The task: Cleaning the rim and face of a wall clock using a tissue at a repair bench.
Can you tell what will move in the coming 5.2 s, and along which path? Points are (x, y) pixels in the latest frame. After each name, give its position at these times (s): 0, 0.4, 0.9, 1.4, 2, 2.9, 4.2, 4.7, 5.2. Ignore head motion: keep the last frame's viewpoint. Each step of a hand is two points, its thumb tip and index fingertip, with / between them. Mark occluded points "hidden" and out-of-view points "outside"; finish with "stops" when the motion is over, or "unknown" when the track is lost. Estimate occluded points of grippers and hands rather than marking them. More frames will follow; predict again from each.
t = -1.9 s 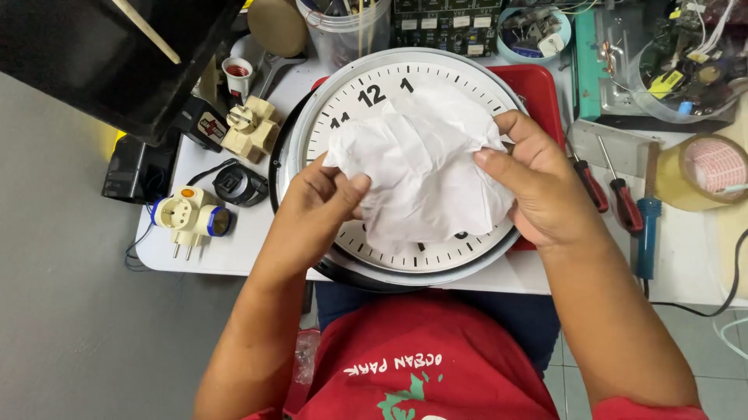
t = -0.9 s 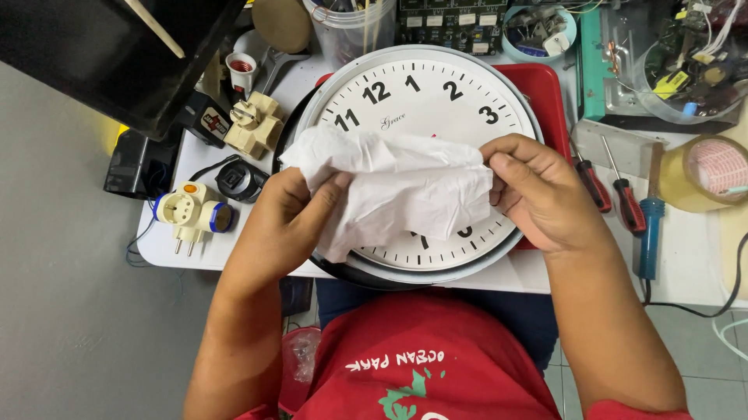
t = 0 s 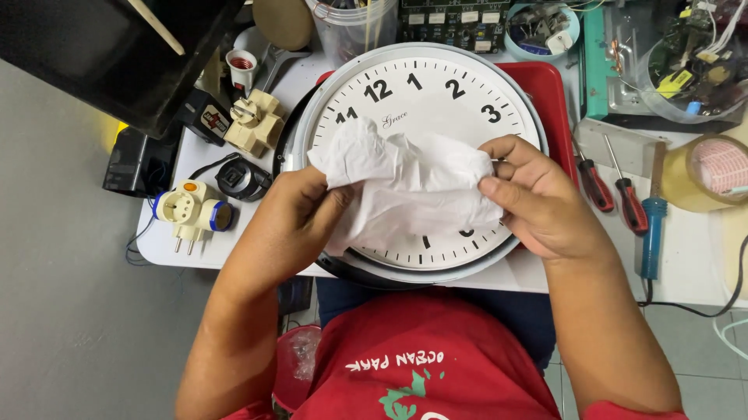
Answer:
white tissue: (407, 187) (431, 211) (445, 196) (474, 218) (446, 163) (453, 225) (454, 173) (452, 202) (461, 205)
left hand: (346, 190)/(347, 207) (327, 204)/(368, 212) (369, 238)/(389, 215) (400, 276)/(383, 143) (427, 181)/(435, 173) (383, 214)/(427, 218) (433, 193)/(431, 178) (406, 198)/(440, 183) (409, 221)/(438, 225)
right hand: (484, 186)/(480, 157) (525, 190)/(530, 206) (526, 165)/(530, 161) (519, 163)/(516, 114) (554, 163)/(432, 155) (499, 183)/(480, 173) (469, 180)/(462, 158) (477, 196)/(472, 188) (523, 169)/(478, 183)

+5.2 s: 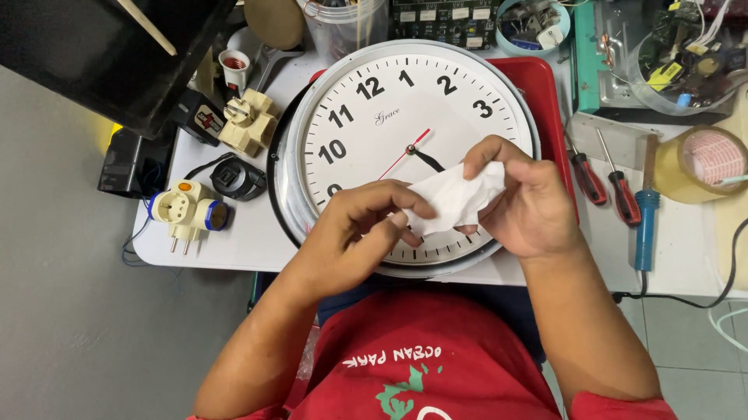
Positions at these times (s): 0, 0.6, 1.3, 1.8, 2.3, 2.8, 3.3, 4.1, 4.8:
white tissue: (453, 198) (467, 206) (449, 194) (457, 217) (462, 234) (613, 126) (551, 103) (579, 112) outside
left hand: (402, 215)/(431, 218) (446, 215)/(438, 223) (428, 191)/(432, 185) (419, 219)/(443, 221) (423, 272)/(401, 248) (238, 194)/(254, 184) (273, 150)/(296, 144) (249, 156)/(289, 153) (249, 143)/(287, 146)
right hand: (514, 161)/(471, 177) (483, 192)/(454, 173) (465, 191)/(464, 173) (483, 200)/(465, 207) (465, 241)/(460, 221) (611, 126)/(614, 108) (556, 101)/(555, 92) (581, 115)/(580, 98) outside

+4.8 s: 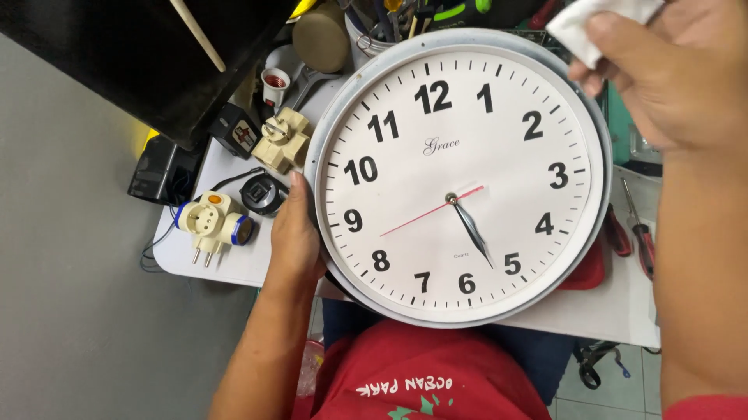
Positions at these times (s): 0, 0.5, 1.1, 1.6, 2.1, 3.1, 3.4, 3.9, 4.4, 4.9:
white tissue: (590, 23) outside (587, 35) (619, 158) (578, 204) (518, 232) (516, 231) (588, 259) (632, 279) (740, 319)
round white wall clock: (452, 190) (454, 198) (418, 205) (379, 212) (383, 200) (340, 207) (302, 229) (288, 247) (265, 243) (275, 245)
black-rimmed glass clock cover: (324, 241) (324, 241) (324, 241) (324, 241) (324, 241) (517, 228) (493, 203) (487, 222) (523, 227) (650, 199)
left hand: (294, 174)/(323, 175) (294, 163)/(340, 171) (307, 80)/(340, 103) (316, 85)/(331, 121) (330, 79)/(333, 106) (240, 108)/(258, 130) (189, 136)/(209, 171) (173, 148)/(200, 170) (142, 152)/(186, 170) (162, 162)/(188, 190)
right hand: (590, 16)/(597, 2) (461, 5)/(452, 5) (577, 34)/(582, 24) (619, 153)/(620, 147) (583, 200)/(578, 181) (508, 201)/(501, 212) (503, 205)/(497, 217) (583, 229)/(565, 235) (629, 247)/(608, 267) outside/(724, 288)

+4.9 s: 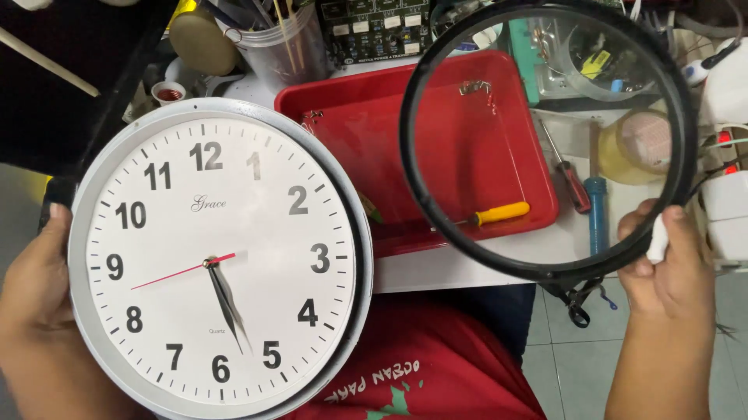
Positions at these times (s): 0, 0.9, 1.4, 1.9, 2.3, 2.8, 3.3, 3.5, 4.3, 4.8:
white tissue: (658, 239) (659, 208) (660, 207) (686, 244) (584, 255) (456, 269) (481, 263) (481, 260) (446, 333) (410, 338)
round white wall clock: (215, 261) (300, 230) (292, 242) (269, 250) (208, 319) (280, 235) (334, 201) (340, 190) (321, 206) (319, 204)
black-rimmed glass clock cover: (547, 140) (617, 87) (611, 89) (574, 106) stops
left hand: (59, 205)/(100, 226) (181, 162)/(206, 182) (167, 176)/(198, 186) (129, 192)/(164, 203) (29, 276)/(73, 291) (130, 178)/(169, 187) (217, 130)/(241, 142) (217, 131)/(238, 139) (258, 68)/(274, 102) (272, 64)/(274, 91)
right hand: (672, 209)/(642, 212) (684, 181)/(669, 184) (697, 179)/(671, 181) (707, 233)/(712, 245) (424, 253)/(427, 231) (441, 264)/(442, 248) (474, 229)/(458, 222) (476, 226)/(462, 210) (428, 302)/(411, 304) (393, 307)/(390, 320)

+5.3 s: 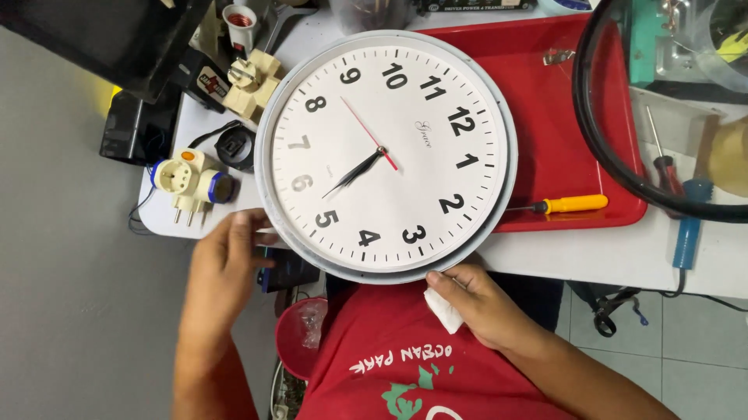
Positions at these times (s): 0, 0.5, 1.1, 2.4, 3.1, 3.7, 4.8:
white tissue: (443, 309) (428, 305) (591, 223) (537, 144) (536, 161) (532, 145) (535, 138)
round white wall clock: (383, 153) (394, 136) (387, 139) (381, 145) stops
left hand: (243, 216)/(271, 217) (269, 182)/(286, 166) (263, 177)/(290, 170) (253, 177)/(272, 162) (255, 175)/(277, 163) (248, 183)/(284, 172) (263, 205)/(292, 183)
right hand: (432, 275)/(432, 300) (414, 262)/(400, 283) (585, 235)/(606, 210) (531, 145)/(527, 131) (530, 162)/(517, 151) (534, 152)/(524, 130) (535, 146)/(533, 125)

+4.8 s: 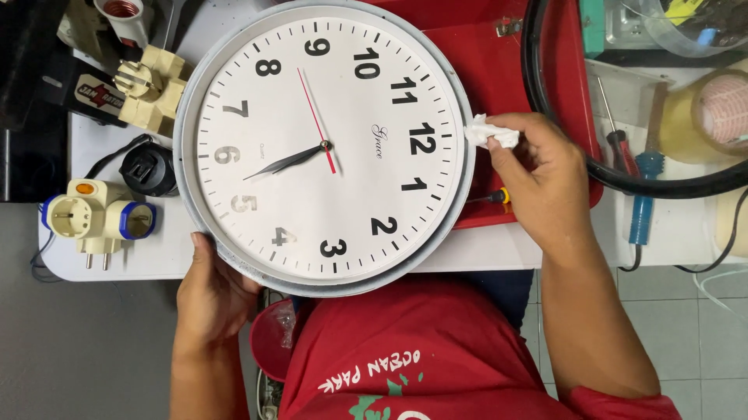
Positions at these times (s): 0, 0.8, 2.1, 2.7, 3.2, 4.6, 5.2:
white tissue: (491, 134) (488, 146) (507, 137) (489, 147) (489, 162) (487, 152) (484, 174)
left hand: (195, 236)/(230, 201) (198, 237)/(246, 209) (201, 234)/(242, 202) (200, 235)/(241, 203) (201, 236)/(243, 206) (201, 237)/(245, 207) (194, 237)/(251, 210)
right hand: (491, 142)/(487, 120) (488, 147)/(473, 132) (497, 147)/(492, 124) (485, 151)/(473, 136) (487, 165)/(471, 152) (488, 156)/(476, 138) (485, 177)/(474, 165)

